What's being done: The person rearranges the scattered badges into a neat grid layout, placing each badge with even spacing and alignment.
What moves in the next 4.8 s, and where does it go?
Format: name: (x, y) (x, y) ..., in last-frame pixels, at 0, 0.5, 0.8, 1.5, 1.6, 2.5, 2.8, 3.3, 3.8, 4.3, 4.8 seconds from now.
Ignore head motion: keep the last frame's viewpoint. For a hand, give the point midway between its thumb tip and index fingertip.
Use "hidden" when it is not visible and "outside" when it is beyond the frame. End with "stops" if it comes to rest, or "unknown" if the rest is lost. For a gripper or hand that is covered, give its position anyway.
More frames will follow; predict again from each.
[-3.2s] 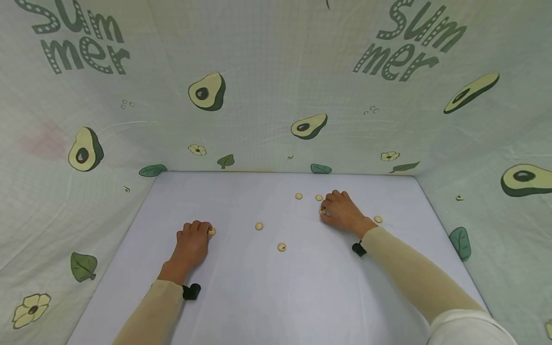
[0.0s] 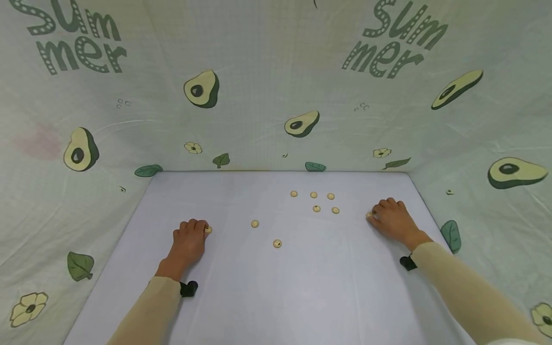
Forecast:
small round yellow badge: (369, 216) (370, 216) (369, 216) (357, 213) (353, 212) (315, 211) (302, 210) (298, 212) stops
right hand: (376, 216) (375, 217) (374, 218) (363, 215) (359, 214) (320, 213) (306, 213) (301, 214) stops

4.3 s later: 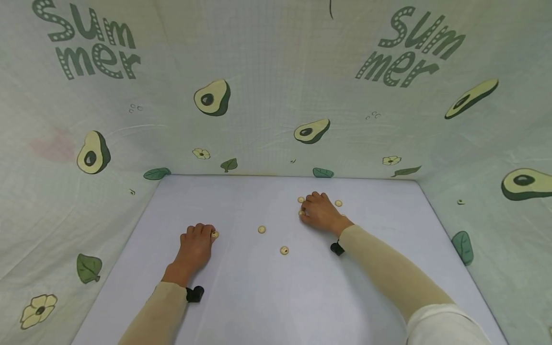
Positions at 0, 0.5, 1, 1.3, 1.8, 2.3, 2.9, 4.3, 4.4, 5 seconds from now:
small round yellow badge with dark mark: (285, 250) (285, 250) (285, 250) (285, 250) (285, 250) (285, 249) (289, 244) (309, 238) (315, 237) (351, 233)
right hand: (305, 215) (304, 215) (304, 214) (302, 218) (291, 242) (288, 254) (292, 250) (313, 241) (319, 240) (355, 236)

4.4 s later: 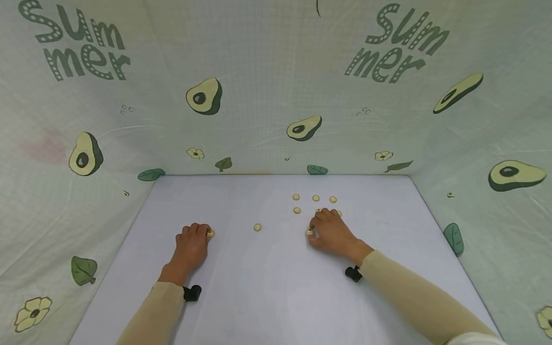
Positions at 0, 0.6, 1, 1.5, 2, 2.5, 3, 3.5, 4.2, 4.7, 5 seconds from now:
small round yellow badge with dark mark: (310, 233) (345, 228) stops
right hand: (313, 236) (349, 231) (349, 230) (349, 230) (348, 230) (348, 231) (348, 231) (348, 231) (345, 226) (306, 217) (275, 222)

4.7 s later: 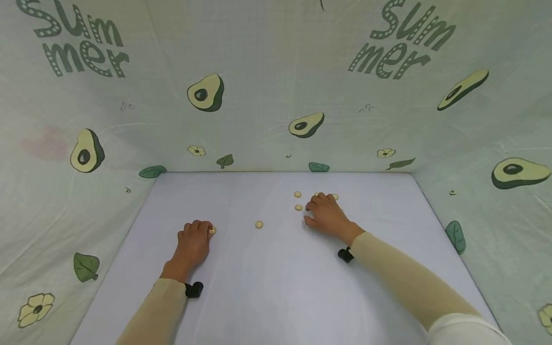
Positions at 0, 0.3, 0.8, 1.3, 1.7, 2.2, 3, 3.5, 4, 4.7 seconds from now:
small round yellow badge: (259, 224) (259, 224) (259, 226) (260, 227) (260, 227) (259, 229) (278, 224) (308, 224) (331, 227) (326, 225)
right hand: (308, 215) (276, 219) (262, 228) (262, 229) (262, 230) (262, 231) (282, 227) (311, 227) (335, 229) (330, 228)

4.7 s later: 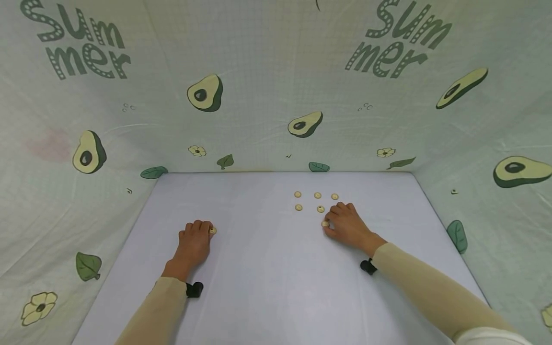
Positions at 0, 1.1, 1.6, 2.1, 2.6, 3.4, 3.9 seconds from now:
small round yellow badge: (213, 230) (213, 230) (215, 230) (250, 222) (295, 223) (302, 225) (302, 224)
left hand: (209, 235) (209, 235) (211, 234) (247, 225) (293, 227) (301, 228) (301, 228)

